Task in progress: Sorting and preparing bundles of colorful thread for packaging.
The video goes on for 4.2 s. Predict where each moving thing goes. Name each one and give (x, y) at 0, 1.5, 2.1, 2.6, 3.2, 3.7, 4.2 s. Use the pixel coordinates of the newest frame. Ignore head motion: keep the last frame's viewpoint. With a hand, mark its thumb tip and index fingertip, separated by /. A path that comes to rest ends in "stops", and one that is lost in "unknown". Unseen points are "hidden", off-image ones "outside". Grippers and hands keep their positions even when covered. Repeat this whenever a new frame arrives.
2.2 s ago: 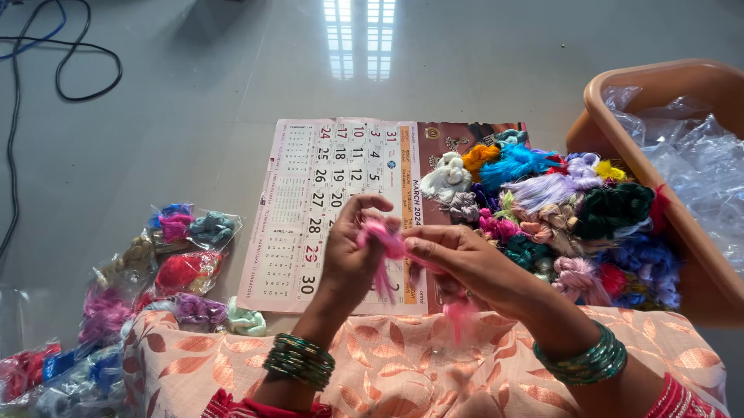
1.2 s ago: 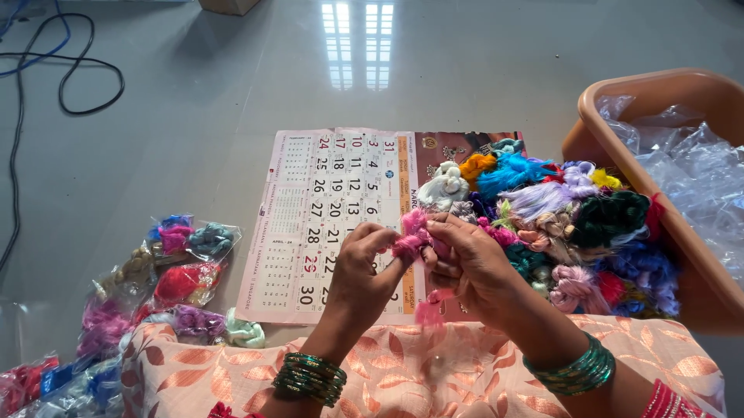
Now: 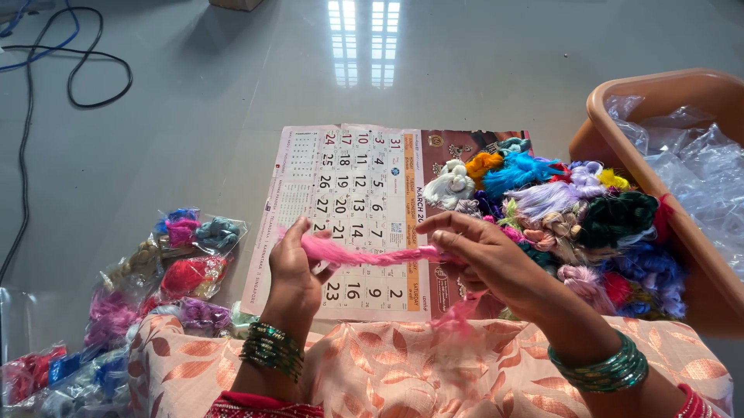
pink thread bundle: (384, 258) (406, 238) (420, 221) (443, 260) (410, 250) (401, 254) (419, 249)
left hand: (302, 220)/(310, 222) (324, 247)/(330, 261) (320, 255)/(327, 266) (368, 280)/(357, 215) (398, 256)/(409, 258) (392, 265)/(405, 254) (408, 254)/(421, 261)
right hand: (440, 236)/(420, 235) (499, 214)/(486, 205) (547, 176)/(533, 173) (456, 233)/(439, 214) (488, 224)/(459, 217) (437, 254)/(423, 235) (466, 223)/(458, 193)

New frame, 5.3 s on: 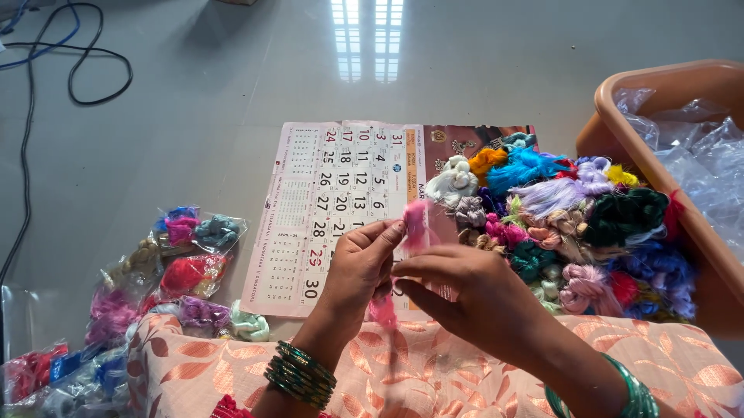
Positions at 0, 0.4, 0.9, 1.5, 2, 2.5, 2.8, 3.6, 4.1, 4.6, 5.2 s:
pink thread bundle: (405, 250) (426, 231) (437, 238) (432, 238) (415, 241) (412, 240) (413, 248) (400, 251) (399, 249) (410, 281) (397, 275)
left hand: (399, 225)/(415, 236) (415, 233)/(415, 225) (427, 246)/(426, 229) (422, 236)/(429, 229) (420, 241)/(417, 238) (411, 233)/(418, 230) (413, 233)/(420, 231) (391, 222)/(404, 234) (387, 222)/(402, 228) (415, 233)/(425, 230) (409, 223)/(418, 247)
right hand: (410, 280)/(403, 259) (450, 226)/(441, 211) (446, 228)/(435, 215) (449, 223)/(439, 231) (432, 234)/(426, 229) (426, 241)/(430, 230) (429, 243)/(433, 236) (431, 241)/(428, 230) (447, 225)/(434, 225) (427, 274)/(419, 195) (442, 316)/(418, 221)

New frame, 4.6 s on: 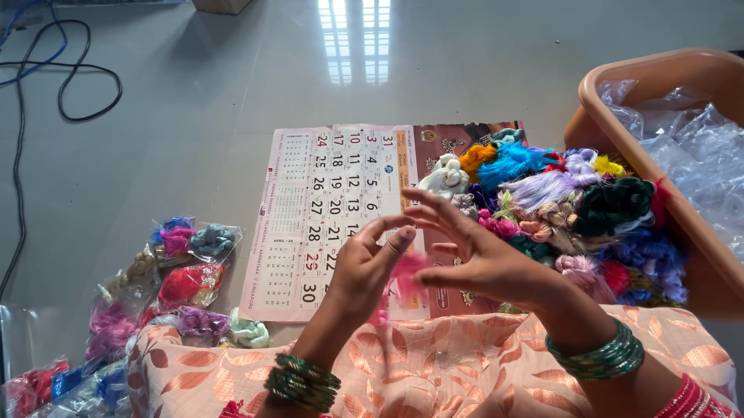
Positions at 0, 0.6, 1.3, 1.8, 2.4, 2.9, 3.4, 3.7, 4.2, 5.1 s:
pink thread bundle: (402, 279) (389, 274) (400, 261) (386, 284) (310, 248) (309, 262) (335, 266) (343, 255) (360, 262) (366, 241)
left hand: (404, 232)/(414, 228) (398, 222)/(409, 245) (382, 300)/(381, 290) (399, 254)/(396, 268) (294, 256)/(304, 279) (317, 256)/(318, 273) (340, 252)/(332, 268) (346, 255)/(333, 264) (365, 256)/(352, 261) (349, 248)/(354, 268)
right hand: (417, 271)/(407, 194) (436, 312)/(407, 220) (462, 210)/(434, 208) (418, 310)/(384, 218) (440, 239)/(417, 230) (456, 272)/(433, 240) (431, 243)/(420, 230) (431, 247)/(422, 237) (434, 235)/(413, 239) (452, 241)/(414, 210)

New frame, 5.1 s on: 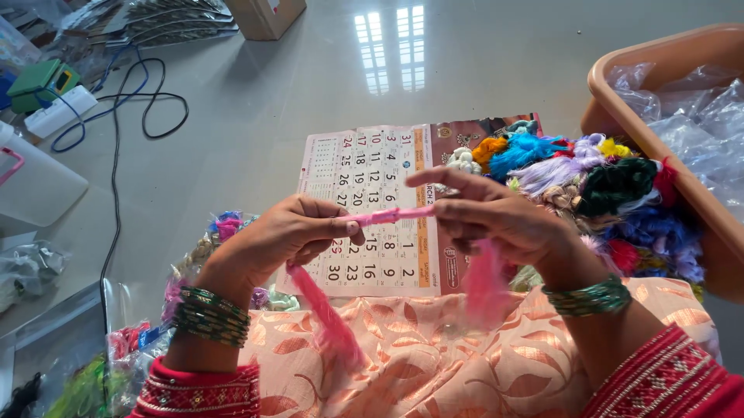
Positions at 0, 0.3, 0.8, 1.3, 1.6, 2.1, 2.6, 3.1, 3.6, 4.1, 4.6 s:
pink thread bundle: (366, 218) (359, 210) (362, 236) (362, 229) (347, 221) (385, 261) (364, 237) (381, 257) (359, 219) (348, 213) (313, 309)
left hand: (352, 224)/(358, 242) (328, 217)/(340, 234) (356, 218)/(365, 236) (351, 233)/(362, 252) (326, 224)/(342, 247) (376, 244)/(386, 262) (349, 239)/(361, 262) (374, 241)/(387, 256) (322, 227)/(338, 247) (303, 225)/(319, 244) (236, 360)/(239, 366)
right hand: (438, 215)/(410, 193) (489, 194)/(488, 210) (436, 269)/(417, 216) (440, 225)/(409, 221) (476, 206)/(462, 209) (367, 292)/(339, 239) (496, 212)/(484, 213) (394, 306)/(353, 232) (480, 202)/(485, 216) (497, 174)/(505, 188) (436, 229)/(443, 243)

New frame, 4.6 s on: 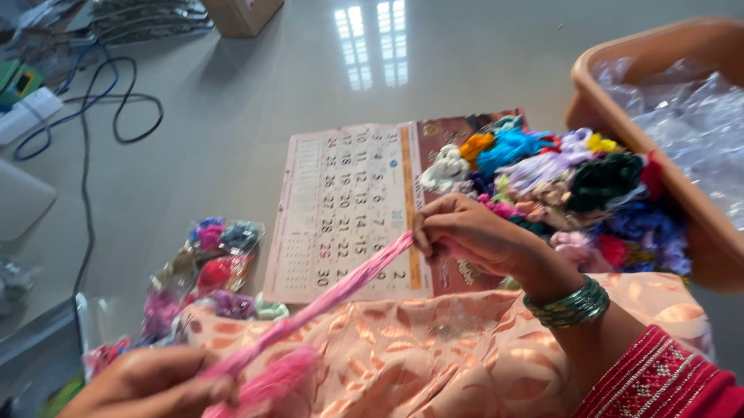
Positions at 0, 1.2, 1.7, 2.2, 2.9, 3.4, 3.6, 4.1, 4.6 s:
pink thread bundle: (296, 322) (323, 302) (397, 323) (488, 291) (498, 351) (462, 308) (498, 253) (501, 385) (505, 320)
left hand: (216, 380)/(220, 384) (297, 254)/(316, 247) (341, 295)/(365, 288) (364, 305)/(379, 292) (354, 317)/(368, 296) (439, 316)/(442, 286) (402, 295)/(406, 271) (532, 340)/(498, 235) (399, 313)/(398, 292)
right hand: (421, 234)/(428, 248) (338, 330)/(317, 287) (405, 335)/(395, 312) (487, 335)/(477, 301) (506, 342)/(551, 323) (461, 348)/(484, 320) (498, 295)/(525, 268) (494, 309)/(496, 312) (512, 301)/(563, 300)

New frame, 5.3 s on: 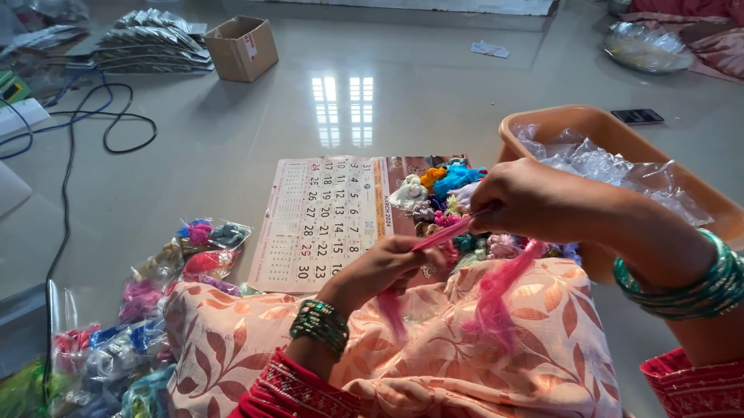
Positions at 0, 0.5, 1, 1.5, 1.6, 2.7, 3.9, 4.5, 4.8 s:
pink thread bundle: (463, 226) (467, 223) (479, 295) (406, 252) (410, 263) (367, 267) (418, 308) (408, 310) (408, 308)
left hand: (428, 250)/(441, 267) (377, 280)/(376, 289) (435, 226)/(466, 265) (394, 225)/(411, 230) (377, 226)/(390, 229) (337, 217)/(400, 244) (383, 227)/(403, 284) (394, 241)/(413, 317) (384, 230)/(424, 300)
right hand: (464, 230)/(484, 226) (469, 220)/(493, 226) (452, 234)/(459, 239) (419, 269)/(428, 266) (417, 278)/(423, 273) (370, 287)/(367, 274) (476, 225)/(472, 207) (433, 314)/(402, 277) (455, 286)/(442, 294)

